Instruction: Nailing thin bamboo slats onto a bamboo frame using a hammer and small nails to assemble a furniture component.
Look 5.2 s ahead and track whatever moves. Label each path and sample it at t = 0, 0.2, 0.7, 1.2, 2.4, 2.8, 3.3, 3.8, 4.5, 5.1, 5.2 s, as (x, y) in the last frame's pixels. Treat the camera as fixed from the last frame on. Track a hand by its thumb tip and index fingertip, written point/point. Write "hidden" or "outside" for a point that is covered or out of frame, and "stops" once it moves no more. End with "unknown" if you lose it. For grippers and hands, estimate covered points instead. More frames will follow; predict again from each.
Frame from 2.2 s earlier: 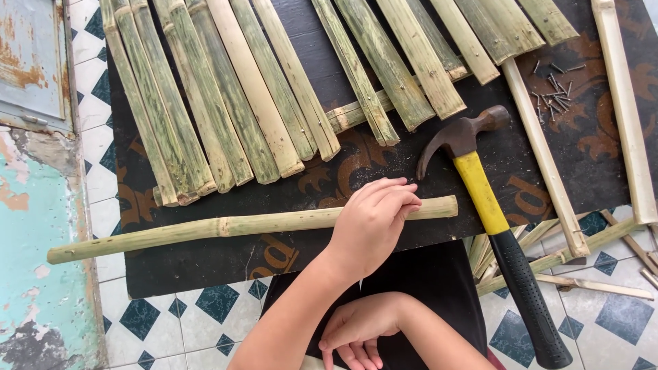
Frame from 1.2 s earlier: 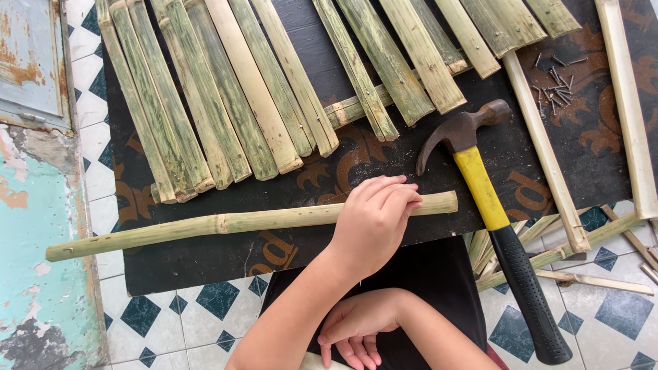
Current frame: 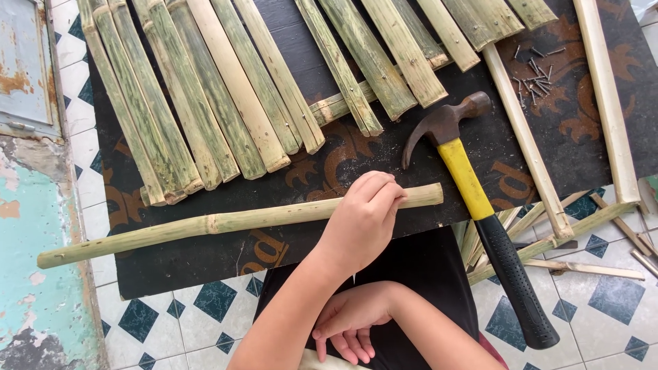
left hand: (401, 200)/(404, 196) (402, 200)/(405, 197) (403, 198)/(403, 196) (401, 199)/(405, 197) (406, 205)/(406, 200) (402, 197)/(401, 194) (402, 197)/(407, 181) (400, 202)/(402, 197) (403, 198)/(403, 196) stops

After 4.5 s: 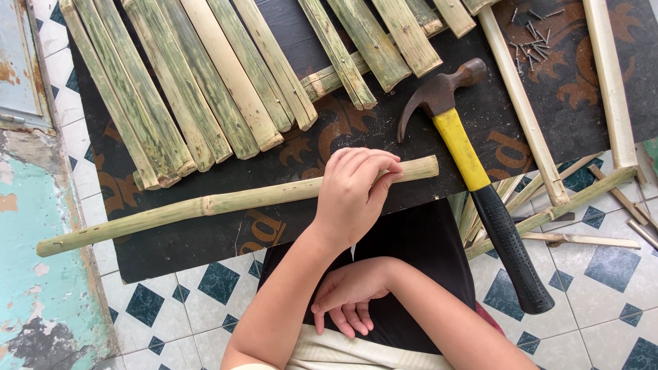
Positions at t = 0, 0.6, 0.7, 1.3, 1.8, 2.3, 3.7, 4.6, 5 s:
claw hammer with yellow and black handle: (474, 176) (474, 176) (474, 176) (474, 176) (474, 176) (474, 176) (480, 166) (503, 223) (491, 264)
right hand: (317, 312)/(325, 333) (316, 310)/(326, 332) (317, 310)/(326, 332) (316, 309)/(325, 331) (314, 308)/(323, 332) (313, 308)/(322, 332) (467, 167)/(473, 144) (478, 129)/(469, 148) (442, 207)/(445, 185)

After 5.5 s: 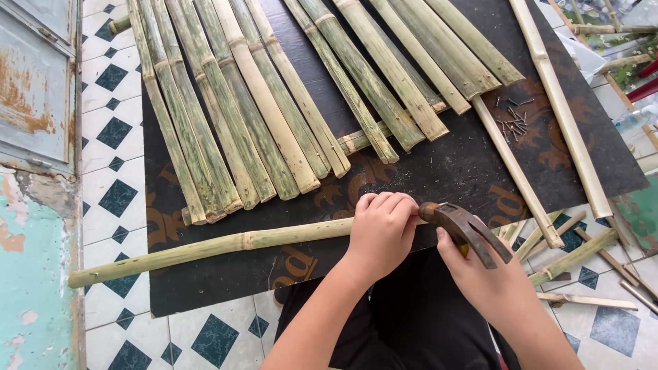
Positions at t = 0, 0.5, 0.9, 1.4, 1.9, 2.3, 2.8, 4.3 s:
claw hammer with yellow and black handle: (488, 296) (494, 310) (493, 299) (490, 295) (488, 297) (491, 301) (490, 305) (491, 318)
right hand: (442, 238)/(443, 230) (442, 238)/(452, 227) (439, 234)/(443, 219) (436, 235)/(441, 220) (437, 236)/(441, 221) (439, 234)/(440, 218) (442, 235)/(443, 222) (448, 235)/(454, 220)

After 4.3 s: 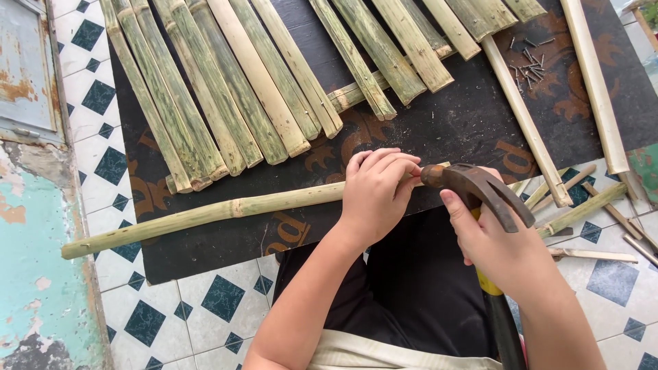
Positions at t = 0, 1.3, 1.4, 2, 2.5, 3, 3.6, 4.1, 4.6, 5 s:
claw hammer with yellow and black handle: (490, 281) (491, 278) (494, 279) (498, 280) (495, 280) (491, 282) (474, 287) (478, 279) stops
right hand: (448, 195)/(456, 179) (454, 192)/(462, 182) (460, 190)/(467, 183) (467, 190)/(475, 186) (463, 192)/(470, 186) (457, 194)/(462, 184) (434, 206)/(441, 188) (431, 197)/(436, 179) (434, 193)/(438, 175) (436, 196)/(444, 173)

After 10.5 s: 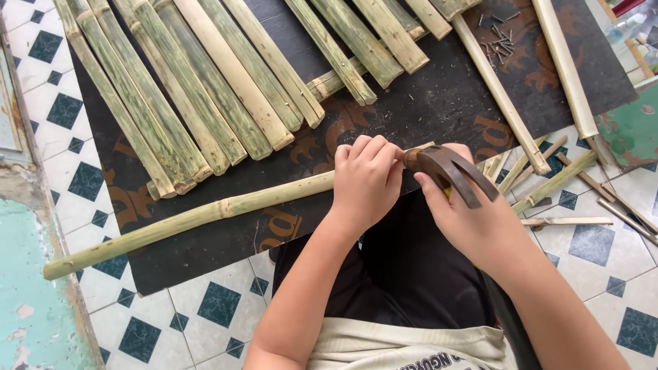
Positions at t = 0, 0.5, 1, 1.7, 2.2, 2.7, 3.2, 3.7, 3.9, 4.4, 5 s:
claw hammer with yellow and black handle: (477, 258) (476, 259) (480, 262) (474, 254) (480, 297) (446, 344) (424, 337) stops
small metal nail: hidden hidden hidden hidden hidden (398, 163) (391, 158) (399, 154) (399, 153) stops
right hand: (424, 180)/(425, 158) (421, 181)/(424, 160) (424, 181)/(423, 160) (419, 182)/(421, 160) (429, 228)/(427, 206) (379, 326)/(418, 334) (363, 348)/(390, 349) (364, 344)/(371, 354) (364, 343)/(370, 352) (366, 342)/(387, 350) (362, 342)/(382, 352)

